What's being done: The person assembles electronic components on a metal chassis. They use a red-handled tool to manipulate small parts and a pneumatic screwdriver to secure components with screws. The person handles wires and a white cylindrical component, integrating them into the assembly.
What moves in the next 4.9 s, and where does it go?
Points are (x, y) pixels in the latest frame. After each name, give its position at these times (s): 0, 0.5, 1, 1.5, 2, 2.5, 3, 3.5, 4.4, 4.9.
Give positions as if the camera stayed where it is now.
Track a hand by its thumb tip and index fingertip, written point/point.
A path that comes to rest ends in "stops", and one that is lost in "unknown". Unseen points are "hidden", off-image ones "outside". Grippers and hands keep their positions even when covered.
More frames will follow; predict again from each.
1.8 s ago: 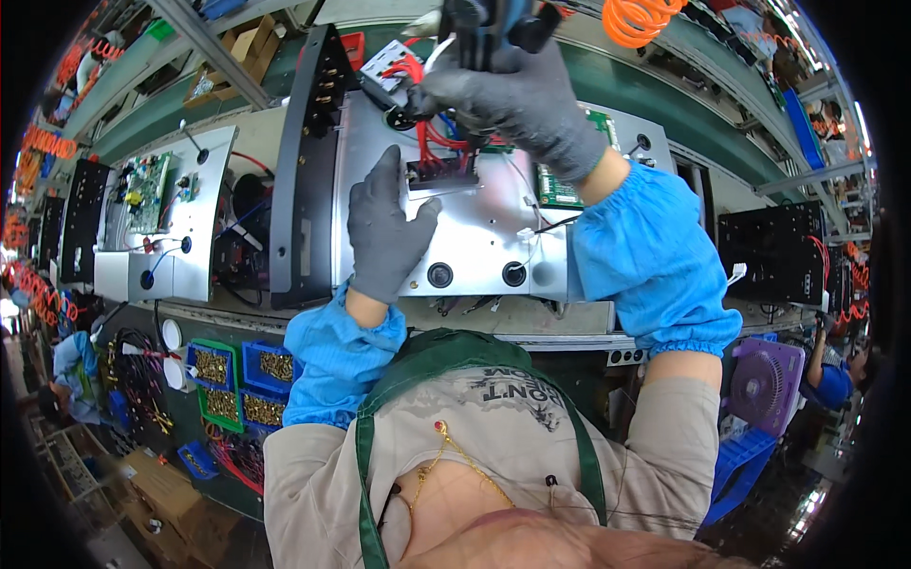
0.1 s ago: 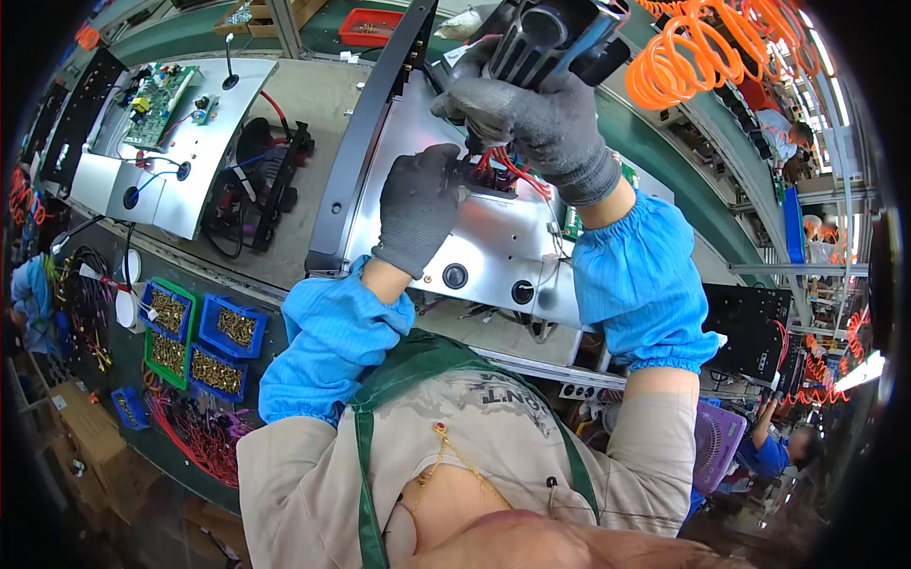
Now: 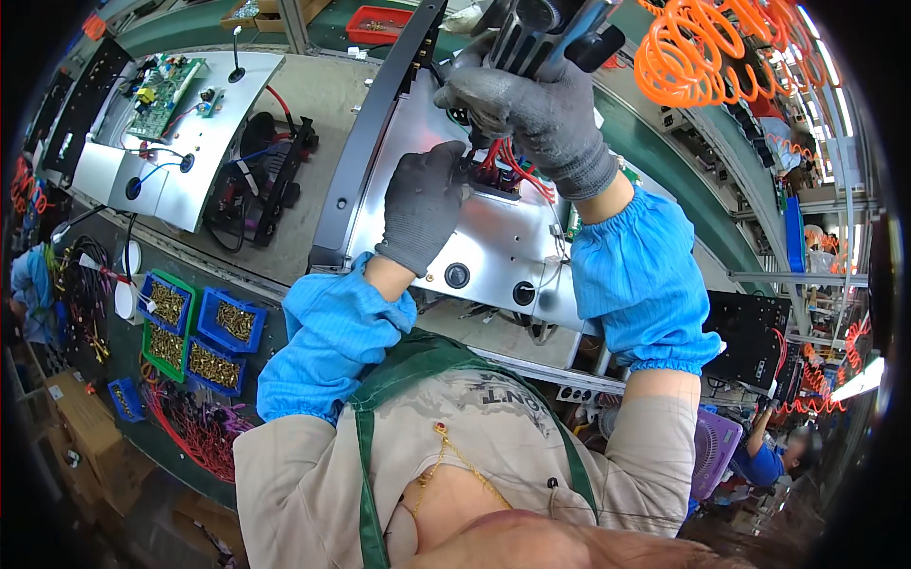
pneumatic screwdriver: (524, 43) (523, 42) (529, 45) (545, 54) (548, 46) (539, 51) (544, 53) (684, 119) (659, 126) (634, 111)
left hand: (459, 188)/(458, 151) (458, 191)/(458, 154) (452, 190)/(458, 141) (455, 187)/(453, 126) (448, 174)/(440, 124) (435, 180)/(438, 126) (438, 180)/(440, 126) (445, 180)/(446, 128) (442, 183)/(444, 130) (440, 186)/(446, 131)
right hand: (458, 90)/(456, 68) (457, 87)/(455, 71) (457, 87)/(459, 79) (475, 90)/(470, 77) (474, 81)/(472, 75) (468, 85)/(464, 79) (474, 86)/(471, 78) (626, 104)/(591, 102) (579, 135)/(575, 108) (562, 141)/(566, 97)

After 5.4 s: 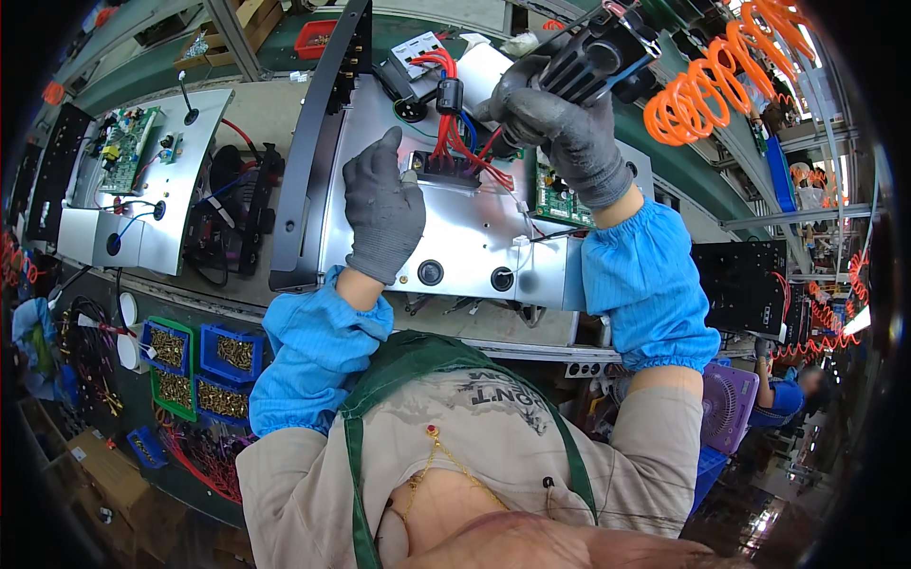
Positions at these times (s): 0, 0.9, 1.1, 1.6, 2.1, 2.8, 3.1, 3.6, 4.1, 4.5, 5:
pneumatic screwdriver: (581, 71) (580, 71) (661, 82) (640, 117) (647, 115) (648, 109) (642, 111) stops
white cylindrical capacitor with wires: (480, 68) (480, 68) (480, 68) (480, 68) (480, 68) (550, 82) (488, 135) (491, 245) (477, 248) (477, 248) (479, 237)
left hand: (404, 182)/(395, 131) (404, 184)/(398, 131) (405, 185)/(396, 134) (477, 188)/(507, 166) (409, 53)/(392, 15) (528, 100)/(531, 47) (463, 218)/(468, 189) (403, 278)/(420, 264) (402, 161)/(379, 115) (415, 229)/(411, 187) (471, 264)/(499, 228)
right hand: (514, 103)/(506, 68) (513, 98)/(513, 75) (616, 92)/(577, 97) (596, 136)/(591, 115) (608, 133)/(599, 104) (611, 125)/(605, 103) (608, 128)/(599, 108) (605, 132)/(595, 115) (602, 142)/(587, 101) (601, 140)/(586, 110) (601, 137)/(590, 116)

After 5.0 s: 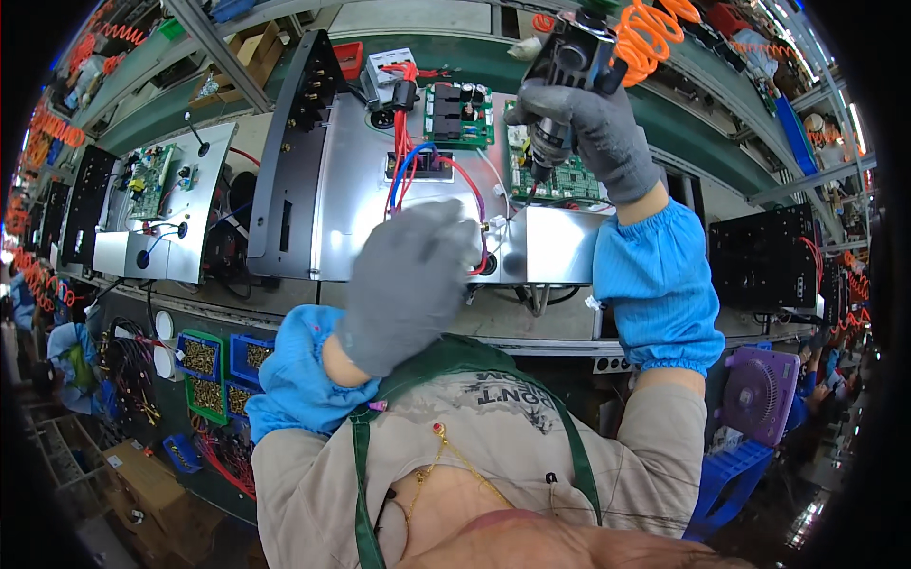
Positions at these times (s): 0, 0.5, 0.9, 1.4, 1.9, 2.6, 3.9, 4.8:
pneumatic screwdriver: (569, 68) (576, 70) (545, 81) (523, 70) (567, 80) (605, 85) (572, 77) (663, 127)
white cylindrical capacitor with wires: (444, 220) (428, 208) (439, 225) (438, 213) (434, 222) stops
left hand: (441, 248)/(455, 208) (423, 233)/(450, 172) (434, 244)/(452, 184) (442, 233)/(449, 171) (288, 383)/(285, 376) (261, 393)/(253, 391) (199, 383)/(196, 370) (388, 241)/(411, 220)
right hand: (535, 100)/(528, 84) (547, 92)/(529, 79) (514, 96)/(508, 76) (501, 112)/(487, 99) (530, 99)/(530, 70) (572, 88)/(570, 99) (529, 101)/(517, 83) (700, 120)/(643, 68)

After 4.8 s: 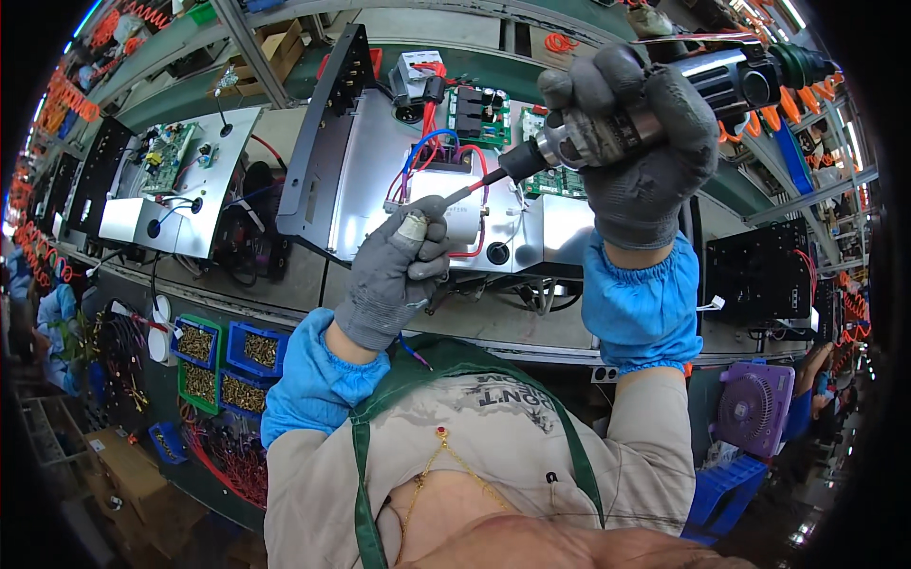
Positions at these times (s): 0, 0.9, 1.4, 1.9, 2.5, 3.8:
pneumatic screwdriver: (662, 108) (646, 107) (579, 127) (550, 120) (594, 85) (568, 58)
small brass screw: (444, 202) (503, 203) hidden hidden hidden hidden
left hand: (412, 217)/(434, 201) (430, 240)/(456, 185) (436, 234)/(444, 171) (444, 239)/(445, 170) (438, 215)/(436, 164) (380, 200)/(409, 197)
right hand: (692, 103)/(645, 62) (600, 125)/(577, 99) (497, 160)/(495, 136) (482, 169)/(477, 135) (533, 134)/(519, 124) (607, 37)/(534, 29)

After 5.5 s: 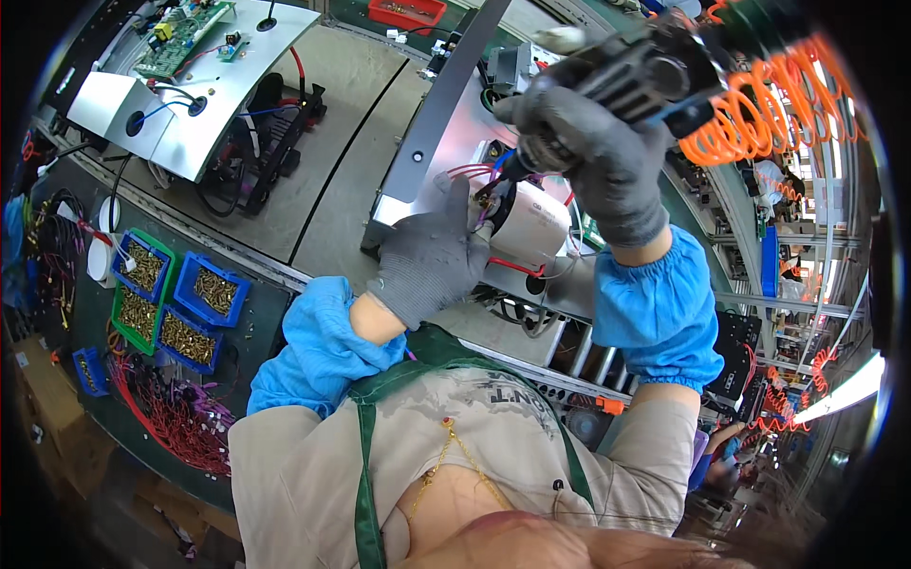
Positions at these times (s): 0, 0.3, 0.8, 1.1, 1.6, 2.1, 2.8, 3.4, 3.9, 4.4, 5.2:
pneumatic screwdriver: (633, 83) (586, 85) (594, 89) (584, 89) (568, 79) (563, 76) (770, 258) (765, 264) (746, 250) (669, 154) (668, 158)
small brass screw: hidden hidden hidden hidden hidden hidden (522, 220) (535, 219) (655, 264) hidden hidden
left hand: (470, 238)/(454, 179) (476, 234)/(456, 174) (472, 234)/(455, 175) (470, 238)/(457, 174) (465, 236)/(461, 179) (438, 251)/(454, 231) (492, 227)/(506, 214) (517, 217)/(525, 208) (520, 222)/(533, 169) (487, 247)/(518, 173) (504, 245)/(513, 175)
right hand: (556, 110)/(534, 93) (492, 122)/(497, 77) (500, 118)/(501, 96) (497, 123)/(495, 106) (486, 114)/(484, 96) (479, 111)/(481, 104) (789, 249)/(804, 189) (789, 258)/(773, 237) (772, 226)/(756, 193) (626, 160)/(634, 130) (636, 182)/(627, 154)

